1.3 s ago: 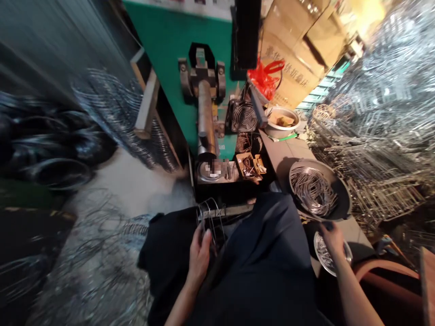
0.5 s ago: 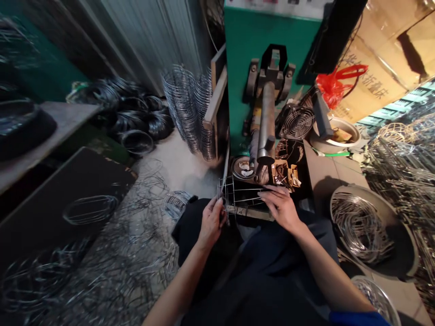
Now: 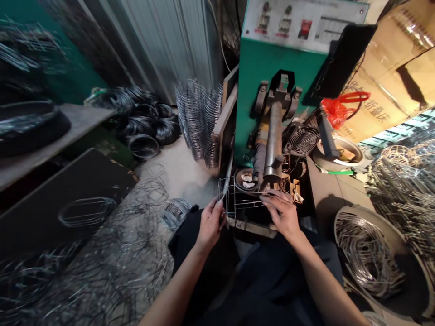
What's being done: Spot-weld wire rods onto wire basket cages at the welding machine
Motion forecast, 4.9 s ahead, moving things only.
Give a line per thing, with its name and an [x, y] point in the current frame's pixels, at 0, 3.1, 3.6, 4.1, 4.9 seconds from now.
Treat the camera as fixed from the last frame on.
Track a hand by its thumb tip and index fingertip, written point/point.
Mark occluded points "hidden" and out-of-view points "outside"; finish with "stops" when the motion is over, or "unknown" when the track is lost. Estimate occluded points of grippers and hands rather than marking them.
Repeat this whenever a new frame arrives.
wire basket cage: hidden hidden [236, 224] [233, 220] [241, 208]
U-shaped wire rod: hidden hidden hidden [293, 232] [270, 212]
right hand: [266, 202]/[259, 199] [350, 257]/[355, 260] unknown

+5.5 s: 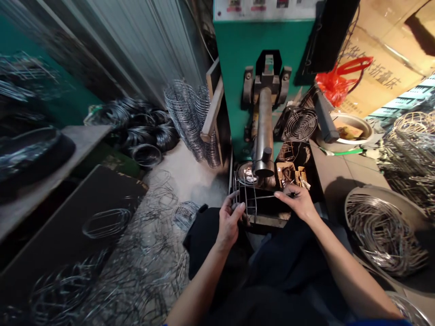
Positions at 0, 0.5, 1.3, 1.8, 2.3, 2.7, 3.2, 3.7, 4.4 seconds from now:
wire basket cage: [245, 197] [247, 191] [252, 191] [258, 192] [260, 191] [253, 203] [245, 204] [243, 209] [247, 197]
U-shaped wire rod: [265, 193] [265, 187] [286, 190] hidden hidden hidden [280, 212] [269, 202] [271, 189]
U-shaped wire rod: hidden hidden hidden hidden hidden hidden [390, 218] [269, 211] [271, 199]
left hand: [245, 203]/[239, 191] [248, 194]/[242, 184] [253, 192]/[247, 184] [260, 193]/[251, 191] [260, 192]/[253, 191] [254, 213]/[248, 207] [250, 216]/[244, 205] [241, 218]/[238, 208] [245, 204]/[240, 197]
right hand: [276, 193]/[289, 200] [276, 184]/[288, 192] [330, 200]/[331, 197] [348, 224]/[354, 225] [378, 235]/[375, 233] [389, 236]/[386, 235] [417, 205]/[409, 207] [289, 198]/[300, 209] [288, 186]/[302, 195]

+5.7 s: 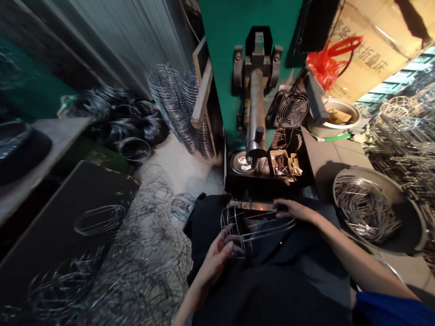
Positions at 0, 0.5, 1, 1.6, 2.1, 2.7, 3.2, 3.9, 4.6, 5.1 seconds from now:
wire basket cage: [236, 230] [237, 192] [242, 179] [244, 176] [244, 180] [243, 173] [243, 171] [267, 261] [265, 255] [267, 253]
U-shaped wire rod: [269, 231] [263, 188] [265, 178] [267, 179] [266, 184] [264, 177] [264, 175] hidden hidden hidden
U-shaped wire rod: [266, 214] [263, 181] [263, 172] [265, 169] [265, 174] [263, 171] [263, 169] hidden hidden hidden
left hand: [234, 242]/[234, 224] [235, 187]/[231, 183] [239, 173]/[236, 171] [241, 169]/[239, 168] [240, 181]/[239, 178] [240, 173]/[240, 171] [240, 170]/[241, 169] [234, 210]/[236, 204] [242, 187]/[244, 188] [240, 178]/[242, 183]
right hand: [276, 217]/[276, 211] [277, 179]/[288, 185] [275, 169]/[287, 175] [277, 166]/[290, 171] [282, 172]/[284, 176] [273, 167]/[280, 176] [273, 163]/[280, 171] [267, 197]/[271, 204] [266, 183]/[264, 178] [265, 174]/[263, 175]

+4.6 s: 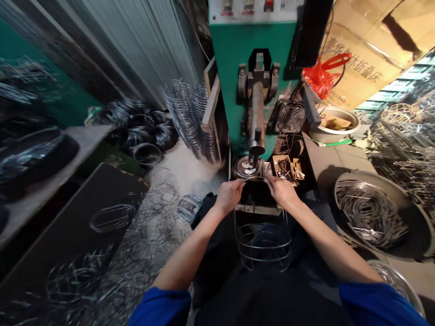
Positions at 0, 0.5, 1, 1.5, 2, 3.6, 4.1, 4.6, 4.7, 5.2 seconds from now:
wire basket cage: [264, 247] [267, 244] [265, 241] [266, 241] [267, 242] [238, 197] [235, 198] [240, 196] [239, 195] [234, 190]
short metal wire piece: hidden hidden hidden hidden hidden hidden hidden [314, 197] [285, 188] [261, 175]
left hand: [243, 184]/[246, 185] [242, 175]/[244, 180] [241, 174]/[242, 179] [240, 174]/[243, 181] [240, 176]/[243, 178] [250, 221]/[234, 214] [248, 218]/[235, 211] [253, 217]/[238, 212] [253, 218]/[238, 212] [246, 212]/[233, 204]
right hand: [266, 181]/[264, 177] [265, 172]/[264, 173] [264, 170]/[263, 171] [264, 170]/[262, 169] [264, 171]/[261, 168] [369, 281]/[375, 286] unknown

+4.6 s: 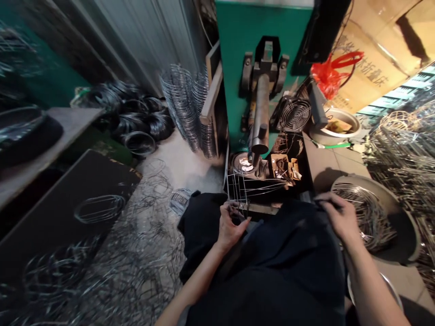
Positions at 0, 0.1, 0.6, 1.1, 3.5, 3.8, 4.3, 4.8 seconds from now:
wire basket cage: [237, 195] [237, 194] [232, 188] [227, 182] [239, 216] [238, 195] [234, 182] [227, 177]
short metal wire piece: [313, 200] [286, 190] [261, 174] [256, 167] hidden hidden hidden hidden
short metal wire piece: hidden hidden hidden hidden hidden [275, 195] [262, 175] [256, 168]
left hand: [249, 217]/[235, 211] [249, 218]/[235, 211] [243, 211]/[230, 203] [240, 209]/[225, 200] [240, 224]/[237, 215] [236, 198]/[233, 192] [229, 183]/[227, 179] [223, 179]/[222, 174]
right hand: [321, 200]/[318, 202] [292, 191]/[286, 187] [264, 183]/[254, 180] [259, 176]/[252, 175] [349, 223]/[362, 237] [281, 197]/[277, 193] [265, 185]/[257, 181] [260, 177]/[253, 176]

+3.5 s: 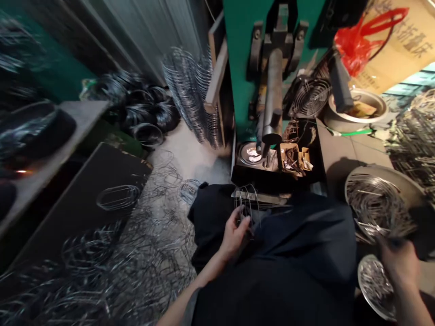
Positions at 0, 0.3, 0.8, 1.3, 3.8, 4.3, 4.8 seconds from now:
wire basket cage: [247, 208] [246, 188] [243, 175] [235, 169] hidden hidden hidden
short metal wire piece: hidden [287, 189] [272, 167] [266, 160] hidden hidden hidden
left hand: [248, 217]/[245, 207] [244, 191]/[241, 185] [237, 176]/[235, 171] [231, 171]/[229, 166] unknown
right hand: [366, 218]/[380, 233] [293, 191]/[289, 186] [275, 178]/[267, 174] [270, 170]/[263, 168] [368, 212]/[375, 214] unknown

